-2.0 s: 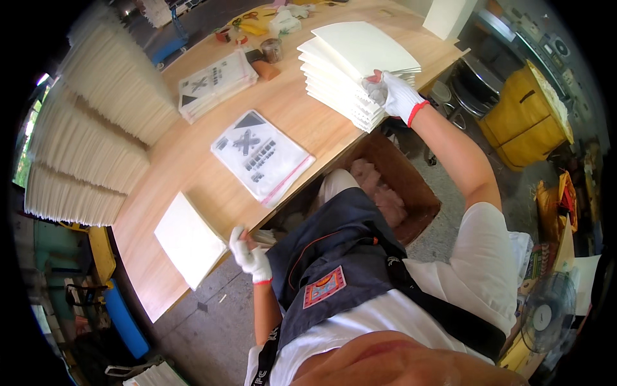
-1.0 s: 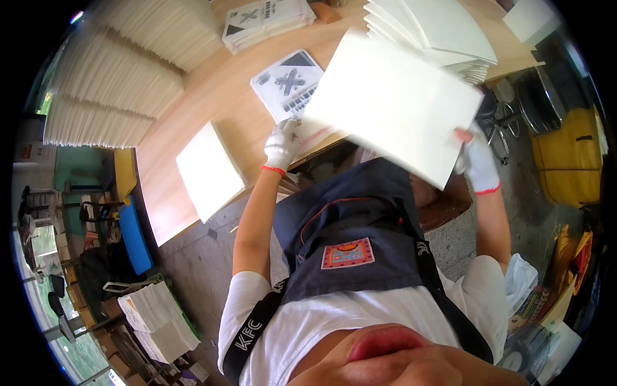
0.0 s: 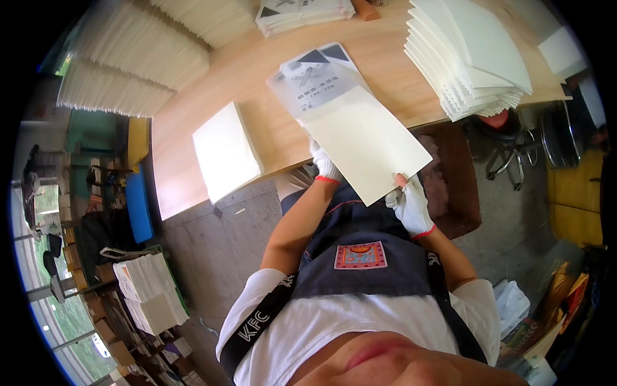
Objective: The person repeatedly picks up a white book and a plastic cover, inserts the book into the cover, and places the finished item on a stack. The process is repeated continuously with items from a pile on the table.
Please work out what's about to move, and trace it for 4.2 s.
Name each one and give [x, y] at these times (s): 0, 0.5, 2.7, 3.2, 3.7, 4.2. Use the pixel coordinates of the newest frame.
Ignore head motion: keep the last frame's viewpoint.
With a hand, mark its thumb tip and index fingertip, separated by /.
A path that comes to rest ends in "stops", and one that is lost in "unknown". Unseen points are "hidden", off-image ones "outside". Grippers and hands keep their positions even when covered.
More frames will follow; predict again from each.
white paper book: [364, 143] [327, 111] [316, 129] [243, 139] [226, 152] [226, 152]
clear printed plastic cover: [323, 96] [329, 116] [316, 129] [242, 139] [226, 152] [226, 152]
left hand: [323, 129]/[324, 121] [346, 170]/[350, 165] [301, 168]/[300, 171] [224, 182]/[221, 172] [214, 212]/[202, 203] [250, 177]/[247, 167]
right hand: [400, 174]/[396, 173] [363, 147]/[354, 144] [370, 141]/[374, 146] [295, 150]/[294, 147] [353, 119]/[346, 123] [475, 66]/[479, 57]

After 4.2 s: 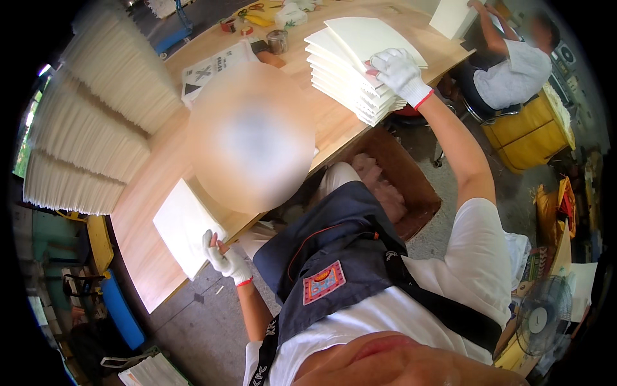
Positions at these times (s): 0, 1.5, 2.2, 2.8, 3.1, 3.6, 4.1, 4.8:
white paper book: [374, 41] [321, 177] [312, 186] [273, 160] [272, 160] [271, 168] [265, 173] [188, 226]
clear printed plastic cover: hidden [258, 142] [268, 161] [277, 164] [277, 163] [276, 173] [266, 174] [188, 226]
thin adhesive backing strip: hidden hidden hidden hidden [304, 192] [383, 181] hidden hidden
left hand: [219, 244]/[213, 235] [254, 181]/[259, 171] [317, 185]/[310, 177] [290, 209]/[293, 207] [279, 213]/[284, 213] [271, 223]/[270, 219] [264, 212]/[261, 221] [189, 274]/[180, 266]
right hand: [373, 71]/[373, 62] [364, 178]/[359, 176] [351, 196]/[346, 199] [309, 192]/[301, 196] [288, 211]/[289, 206] [381, 179]/[384, 173] [312, 174]/[320, 177] [220, 231]/[229, 232]

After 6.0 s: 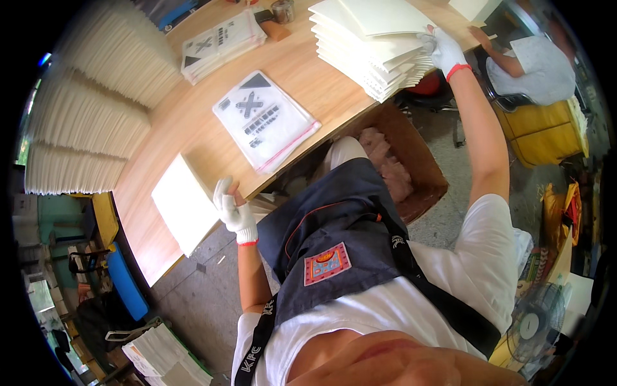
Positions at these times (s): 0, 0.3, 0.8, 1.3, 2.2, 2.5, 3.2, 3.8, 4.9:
white paper book: [388, 14] [384, 9] [269, 126] [272, 123] [325, 153] [315, 149] [297, 154] [266, 131] [265, 144]
clear printed plastic cover: [265, 121] [265, 121] [265, 121] [265, 121] [258, 115] [253, 117] [267, 129] [271, 134] [265, 144]
left hand: [236, 189]/[236, 184] [244, 176]/[245, 170] [229, 140]/[217, 130] [241, 140]/[232, 136] [253, 154]/[255, 147] [247, 149]/[253, 136] [314, 169]/[312, 164] [277, 186]/[281, 186] [268, 187]/[264, 190]
right hand: [430, 26]/[425, 25] [420, 12]/[415, 2] [322, 95]/[321, 91] [319, 111]/[322, 107] [372, 154]/[367, 151] [363, 153]/[359, 150] [337, 169]/[331, 169] [291, 184]/[289, 180] [309, 144]/[318, 141]

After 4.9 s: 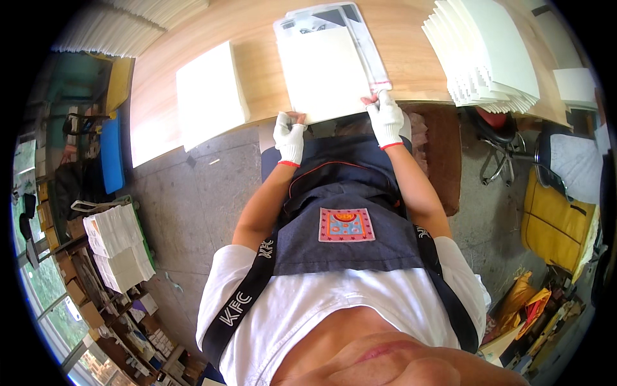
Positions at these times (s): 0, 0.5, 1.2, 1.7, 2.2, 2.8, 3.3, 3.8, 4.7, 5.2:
white paper book: [325, 74] [301, 69] [210, 94] stops
clear printed plastic cover: [325, 74] [302, 68] [210, 94] stops
white paper book: [501, 46] [501, 46] [501, 46] [503, 46] [512, 48] [369, 121] [365, 103] [363, 113] [336, 78] [323, 71]
clear printed plastic cover: [323, 55] [323, 55] [315, 54] [310, 54] [312, 51] [311, 50] [312, 47] [326, 72] [339, 82] [327, 76]
left hand: [303, 117]/[298, 117] [271, 111]/[267, 99] [222, 125]/[217, 115] [338, 95]/[340, 76] [312, 89]/[317, 76] [291, 83]/[299, 73] [294, 85]/[306, 72] [337, 106]/[343, 101] [344, 135]/[345, 131] [309, 129]/[314, 131]
right hand: [368, 99]/[377, 101] [353, 104]/[351, 114] [344, 87]/[335, 97] [520, 94]/[507, 89] [534, 76]/[527, 71] [414, 141]/[405, 131] [393, 138]/[392, 131] [390, 154]/[385, 148] [360, 121]/[355, 120] [323, 132]/[323, 126]

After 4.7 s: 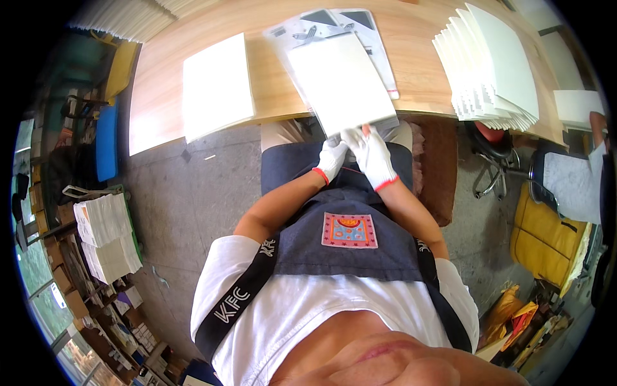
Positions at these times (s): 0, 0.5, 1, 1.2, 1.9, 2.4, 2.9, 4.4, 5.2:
white paper book: [341, 83] [330, 75] [329, 80] [326, 80] [323, 87] [209, 84] [212, 90] stops
clear printed plastic cover: [343, 87] [332, 80] [331, 88] [328, 88] [323, 87] [209, 84] [212, 90] stops
white paper book: [506, 58] [506, 58] [506, 58] [506, 58] [506, 58] [506, 58] [506, 58] [396, 87] [359, 104]
thin adhesive backing strip: hidden [350, 124] [433, 154] hidden hidden hidden hidden hidden hidden
left hand: [344, 140]/[345, 136] [310, 132]/[315, 134] [300, 142]/[298, 136] [303, 138]/[306, 132] [302, 125]/[297, 124] [185, 139]/[180, 126] [192, 153]/[175, 144] [298, 89]/[307, 79] [287, 92]/[300, 78]
right hand: [362, 127]/[357, 126] [325, 136]/[325, 130] [436, 164]/[438, 167] [406, 145]/[407, 130] [376, 115]/[373, 122] [258, 108]/[264, 114] [343, 94]/[335, 101] [451, 113]/[445, 102] [386, 139]/[384, 135]

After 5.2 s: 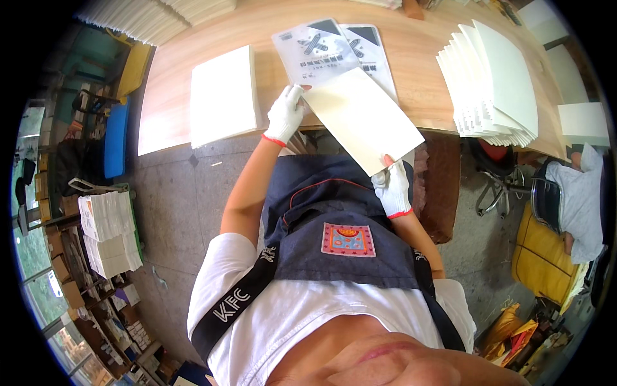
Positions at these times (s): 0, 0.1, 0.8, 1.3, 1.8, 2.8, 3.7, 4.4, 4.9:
white paper book: [362, 119] [362, 119] [341, 101] [333, 85] [330, 95] [302, 92] [223, 95] stops
clear printed plastic cover: [318, 63] [318, 67] [342, 102] [335, 92] [331, 103] [302, 92] [223, 95] stops
white paper book: [508, 77] [508, 77] [508, 77] [508, 77] [508, 77] [508, 77] [510, 85] [515, 82] [431, 103]
thin adhesive backing strip: hidden hidden hidden [349, 135] [436, 168] hidden hidden hidden hidden
left hand: [295, 103]/[308, 91] [304, 111]/[312, 96] [346, 149]/[348, 146] [310, 144]/[314, 144] [294, 151]/[295, 149] [267, 129]/[265, 124] [222, 150]/[222, 139] [318, 117]/[319, 104] [310, 109]/[315, 98]
right hand: [387, 154]/[385, 150] [387, 156]/[383, 152] [358, 146]/[354, 141] [324, 146]/[324, 142] [435, 180]/[437, 178] [349, 127]/[345, 131] [510, 124]/[496, 113] [526, 109]/[519, 105] [485, 135]/[472, 123]

